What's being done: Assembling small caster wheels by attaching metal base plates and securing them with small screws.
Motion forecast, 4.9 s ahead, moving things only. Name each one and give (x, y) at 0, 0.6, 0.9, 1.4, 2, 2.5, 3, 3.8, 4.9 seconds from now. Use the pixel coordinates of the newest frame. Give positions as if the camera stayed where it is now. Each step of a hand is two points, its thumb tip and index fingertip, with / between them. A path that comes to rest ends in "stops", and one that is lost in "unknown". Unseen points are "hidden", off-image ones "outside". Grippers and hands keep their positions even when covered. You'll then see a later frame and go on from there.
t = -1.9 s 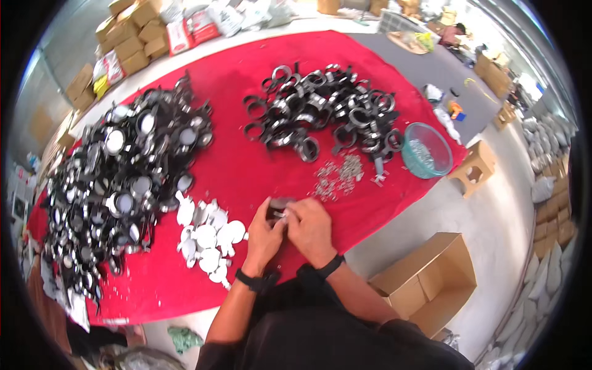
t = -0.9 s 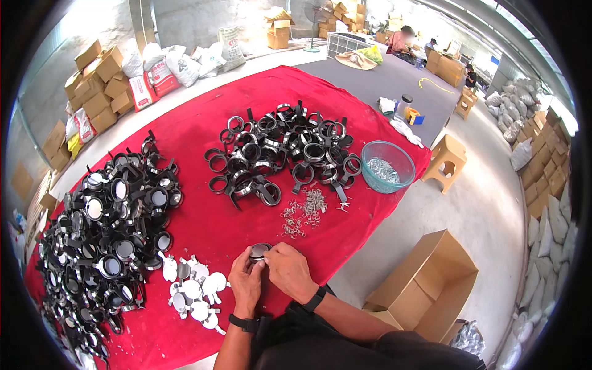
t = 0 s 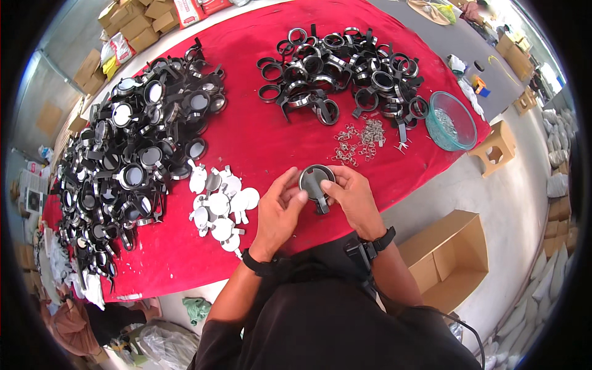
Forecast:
black and chrome ring with handle: (316, 183) (311, 186) (303, 180) (296, 178) (300, 173) (303, 169) stops
round metal plate with tab: (316, 180) (311, 182) (302, 177) (294, 170) (298, 165) stops
small metal spring: hidden hidden hidden hidden (361, 165) (323, 180) (306, 176) (303, 172) hidden
left hand: (304, 192)/(300, 173) (298, 179)/(300, 172) (287, 181)/(284, 165) (298, 208)/(295, 176) unknown
right hand: (323, 182)/(321, 171) (318, 181)/(318, 169) (308, 175)/(308, 166) (324, 174)/(324, 171) (362, 167)/(365, 166) (327, 184)/(322, 179) (311, 179)/(310, 174) (312, 177)/(309, 169) (386, 141)/(389, 140)

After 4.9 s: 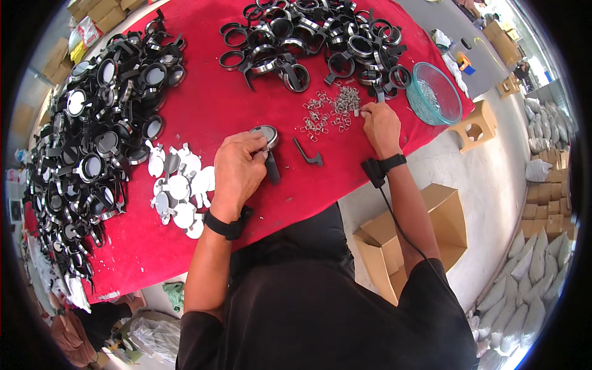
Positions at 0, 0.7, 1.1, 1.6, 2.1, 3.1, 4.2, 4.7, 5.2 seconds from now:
black plastic handle tool: (308, 154) (308, 154) (308, 154) (308, 154) (308, 154) (308, 154) (299, 156) (277, 134) (265, 141)
small metal pin: (359, 111) (291, 153) (273, 146) (272, 146) (271, 147) hidden hidden hidden hidden
left hand: (258, 153)/(263, 136) (260, 152)/(265, 137) (260, 151)/(264, 137) (259, 152)/(263, 137) (260, 153)/(263, 137) (260, 155)/(263, 141) (272, 165)/(268, 135) (282, 163)/(270, 134) (279, 158)/(272, 135)
right hand: (363, 111)/(365, 110) (294, 148)/(289, 149) (278, 143)/(275, 145) (277, 144)/(276, 146) (274, 145)/(276, 147) (276, 150)/(274, 151) (313, 163)/(311, 154) (295, 142)/(293, 128) (279, 148)/(284, 137)

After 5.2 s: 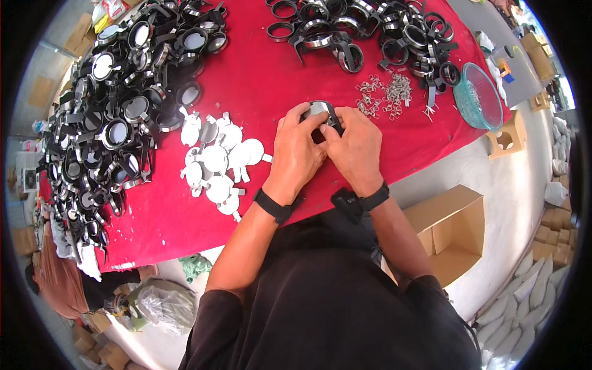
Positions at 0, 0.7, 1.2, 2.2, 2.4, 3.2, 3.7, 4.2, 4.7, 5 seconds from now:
black and chrome ring with handle: (319, 117) (315, 117) (331, 120) (318, 121) (317, 119) (321, 126) (284, 85) (328, 100) (358, 128) (334, 113)
round metal plate with tab: (318, 109) (314, 108) (333, 109) (317, 116) (318, 115) (319, 120) (281, 80) (325, 91) (356, 122) (331, 106)
black plastic handle tool: (333, 118) (354, 139) (355, 131) (327, 130) (326, 129) (353, 141) (353, 139) (354, 137) (362, 140) (368, 142)
left hand: (326, 138)/(321, 114) (323, 143)/(309, 106) (324, 159)/(323, 108) (325, 145)/(323, 120) (324, 142)/(322, 119) (292, 168)/(312, 108) (277, 121)/(276, 75) (321, 171)/(326, 106) (350, 200)/(364, 142) (326, 177)/(333, 117)
right hand: (329, 127)/(335, 117) (361, 146)/(356, 136) (355, 140)/(353, 130) (321, 138)/(333, 129) (322, 137)/(330, 128) (353, 141)/(349, 139) (350, 138)/(347, 134) (348, 139)/(345, 125) (360, 157)/(342, 116) (357, 155)/(352, 123)

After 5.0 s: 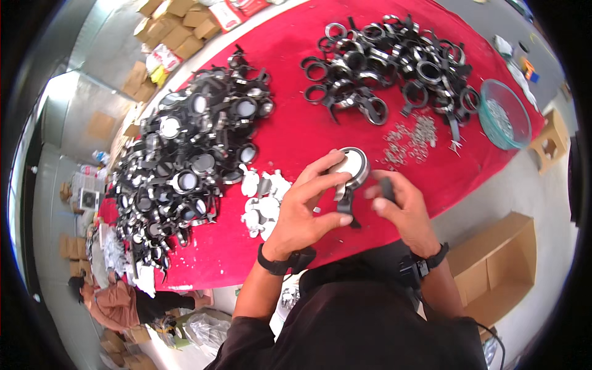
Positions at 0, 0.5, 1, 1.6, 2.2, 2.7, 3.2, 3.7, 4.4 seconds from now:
black and chrome ring with handle: (352, 170) (188, 90) hidden hidden hidden hidden hidden hidden hidden
round metal plate with tab: (349, 165) (185, 89) hidden hidden hidden hidden hidden hidden hidden
black plastic handle tool: (387, 190) (409, 191) (409, 180) (419, 174) (444, 167) stops
black and chrome ring with handle: (345, 101) (345, 101) (345, 101) (342, 123) (346, 190) (366, 181) (362, 183) (362, 183) (372, 180)
round metal plate with tab: (298, 202) (298, 202) (298, 202) hidden hidden (302, 202) (327, 211) (360, 174) (373, 173)
left hand: (349, 222)/(350, 174) (185, 98)/(169, 88) (336, 120)/(332, 94) (334, 133)/(333, 122) (314, 200)/(314, 182) (303, 209)/(300, 190) (324, 211)/(324, 204) (344, 190)/(337, 168) (372, 190)/(364, 163)
right hand: (378, 202)/(376, 174) (397, 192)/(398, 179) (407, 180)/(410, 166) (418, 175)/(424, 161) (353, 218)/(361, 206) (371, 209)/(379, 193) (339, 212)/(341, 199) (375, 186)/(377, 178) (385, 186)/(385, 180)

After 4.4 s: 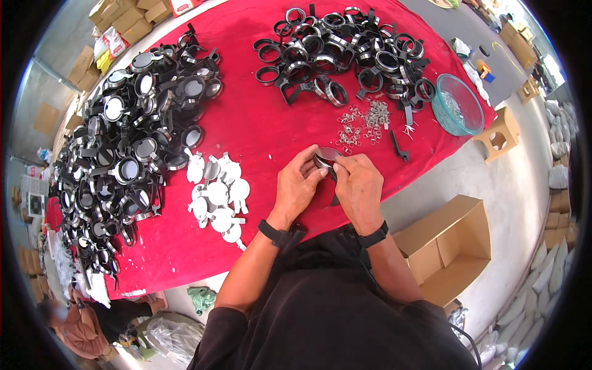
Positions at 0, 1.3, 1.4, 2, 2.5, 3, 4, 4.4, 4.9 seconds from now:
black and chrome ring with handle: (326, 161) (330, 164) (331, 164) (325, 167) (310, 168) (311, 168) (312, 161) stops
round metal plate with tab: (327, 154) (332, 158) (332, 158) (325, 161) (310, 163) (311, 163) (312, 154) stops
small metal spring: hidden hidden hidden hidden hidden (346, 150) (316, 170) (312, 171) hidden
left hand: (324, 171)/(315, 145) (329, 175)/(322, 153) (329, 175)/(322, 153) (317, 179)/(316, 161) (306, 189)/(305, 165) (313, 196)/(309, 167) (312, 175)/(310, 157) (308, 171)/(311, 156) (302, 172)/(308, 156)
right hand: (340, 166)/(339, 160) (344, 171)/(343, 164) (343, 171)/(343, 164) (341, 166)/(343, 161) (317, 163)/(314, 168) (350, 152)/(355, 152) (325, 176)/(322, 170) (320, 177)/(317, 172) (376, 149)/(376, 142)

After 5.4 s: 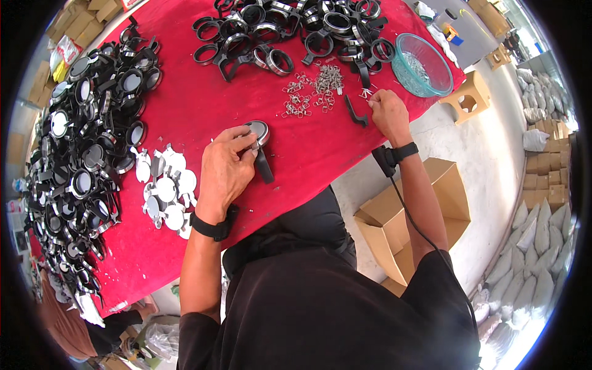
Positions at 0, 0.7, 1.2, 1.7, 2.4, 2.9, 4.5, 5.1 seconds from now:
black plastic handle tool: (354, 113) (354, 113) (354, 113) (354, 113) (354, 113) hidden (263, 137) (291, 155)
small metal pin: (369, 101) (276, 145) (261, 142) (260, 144) hidden hidden hidden hidden
left hand: (247, 153)/(253, 133) (250, 153)/(254, 134) (249, 153)/(252, 133) (250, 153)/(254, 134) (249, 151)/(252, 134) (251, 150)/(251, 131) (265, 157)/(261, 133) (270, 171)/(257, 133)
right hand: (370, 101)/(376, 99) (281, 143)/(275, 140) (264, 141)/(262, 145) (261, 142)/(266, 145) (260, 163)/(259, 145) (331, 115)/(336, 104) (264, 150)/(269, 135) (299, 159)/(294, 150)

